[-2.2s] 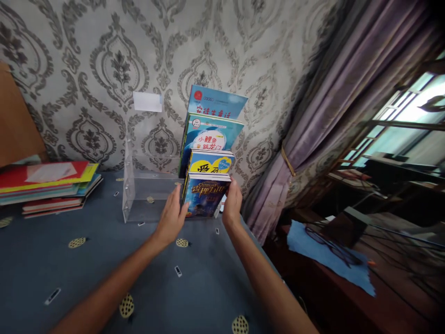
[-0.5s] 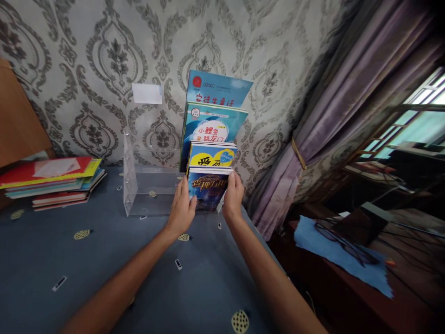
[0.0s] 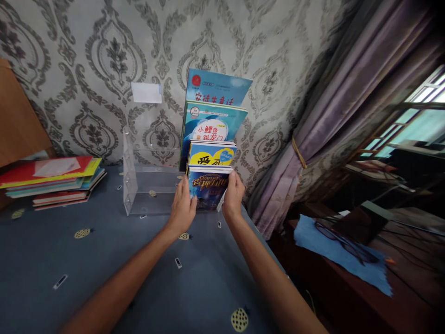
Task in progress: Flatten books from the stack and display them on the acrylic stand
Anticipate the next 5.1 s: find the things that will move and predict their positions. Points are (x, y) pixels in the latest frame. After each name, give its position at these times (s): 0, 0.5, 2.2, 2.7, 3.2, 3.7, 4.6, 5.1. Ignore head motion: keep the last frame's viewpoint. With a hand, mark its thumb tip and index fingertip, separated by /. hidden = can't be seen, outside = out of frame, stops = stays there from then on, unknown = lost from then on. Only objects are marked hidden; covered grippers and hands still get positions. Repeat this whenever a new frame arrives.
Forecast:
red book with pink and white panel: (51, 168) (51, 168) (51, 168) (51, 168) (51, 168) (51, 168) (62, 164) (66, 163)

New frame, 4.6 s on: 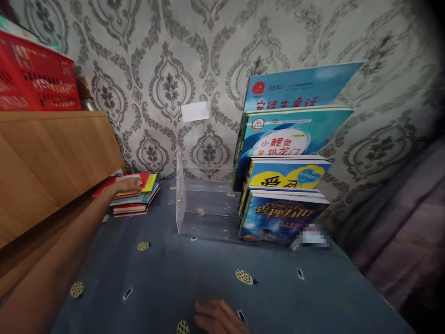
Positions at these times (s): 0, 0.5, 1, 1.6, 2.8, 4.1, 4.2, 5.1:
red book with pink and white panel: (130, 183) (133, 181) (123, 185) (115, 201) (139, 273) outside outside outside

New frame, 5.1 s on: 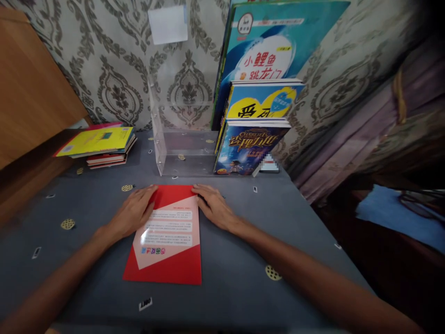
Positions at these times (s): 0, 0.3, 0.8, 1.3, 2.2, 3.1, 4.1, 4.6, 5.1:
red book with pink and white panel: (167, 231) (167, 231) (167, 232) (170, 229) (169, 210) (168, 212) (168, 212) (170, 214) (170, 215)
left hand: (152, 203)/(158, 187) (169, 199)/(178, 186) (183, 207)/(197, 199) (183, 295)/(203, 246) (186, 240)/(198, 214) (183, 243)/(202, 235) (154, 208)/(161, 198) (146, 185)/(157, 181) (145, 185)/(158, 180)
right hand: (197, 198)/(188, 190) (201, 194)/(192, 186) (201, 196)/(192, 184) (199, 196)/(191, 185) (196, 191)/(186, 183) (196, 192)/(188, 182) (193, 195)/(186, 191) (185, 202)/(178, 196) (148, 215)/(141, 211)

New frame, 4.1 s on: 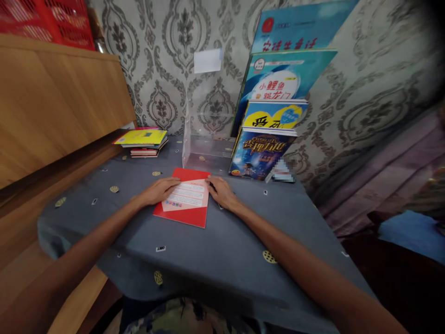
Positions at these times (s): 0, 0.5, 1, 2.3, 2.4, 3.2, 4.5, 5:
red book with pink and white panel: (186, 196) (187, 199) (187, 199) (185, 200) (185, 199) (178, 200) stops
left hand: (177, 188)/(182, 184) (172, 173)/(181, 172) (171, 174)/(181, 171) (174, 175)/(181, 173) (174, 175)/(181, 173) (174, 174)/(181, 173) (174, 175)/(179, 172) (174, 173)/(179, 168)
right hand: (208, 186)/(203, 183) (201, 190)/(196, 185) (171, 194)/(166, 190) (200, 183)/(196, 177) (202, 182)/(198, 176) (204, 187)/(199, 185) (178, 237)/(172, 233) (183, 226)/(178, 223)

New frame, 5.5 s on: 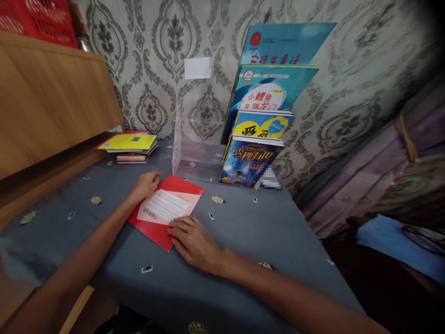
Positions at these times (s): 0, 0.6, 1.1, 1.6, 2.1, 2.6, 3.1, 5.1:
red book with pink and white panel: (166, 210) (166, 207) (170, 198) (177, 211) (189, 205) (192, 205) (193, 205) (196, 210)
left hand: (157, 179)/(162, 176) (166, 187)/(162, 185) (168, 177)/(165, 173) (184, 185)/(189, 180) (215, 228)/(213, 219) (217, 225)/(214, 223) (218, 221)/(214, 221) (183, 194)/(180, 196)
right hand: (171, 239)/(165, 237) (172, 240)/(166, 238) (174, 232)/(167, 230) (217, 207)/(210, 202) (230, 207)/(220, 201) (230, 208)/(220, 205) (230, 209)/(221, 208) (223, 190)/(212, 189)

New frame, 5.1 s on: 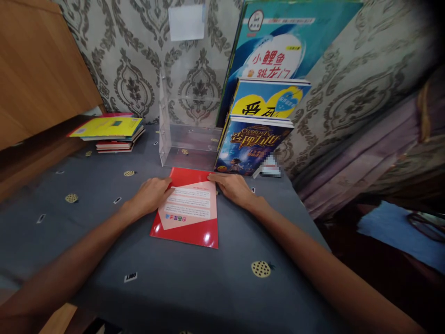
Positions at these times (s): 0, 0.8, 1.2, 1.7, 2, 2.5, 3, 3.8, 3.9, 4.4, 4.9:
red book with pink and white panel: (188, 204) (190, 201) (192, 202) (193, 201) (193, 202) (191, 202) (189, 201) (189, 202) (188, 202) (189, 202) (191, 226)
left hand: (172, 188)/(169, 189) (194, 241)/(199, 218) (200, 240)/(198, 230) (197, 237)/(201, 231) (196, 236)/(201, 231) (200, 240)/(202, 229) (175, 190)/(180, 186) (155, 219)/(168, 213) (154, 228)/(167, 220) (155, 227)/(166, 221) (152, 255)/(164, 237)
right hand: (218, 180)/(206, 180) (217, 191)/(205, 185) (228, 232)/(210, 223) (230, 234)/(213, 227) (231, 234)/(212, 228) (226, 244)/(211, 244) (229, 247)/(211, 244) (228, 247)/(210, 246) (229, 248)/(211, 247) (209, 189)/(202, 179) (218, 279)/(209, 240)

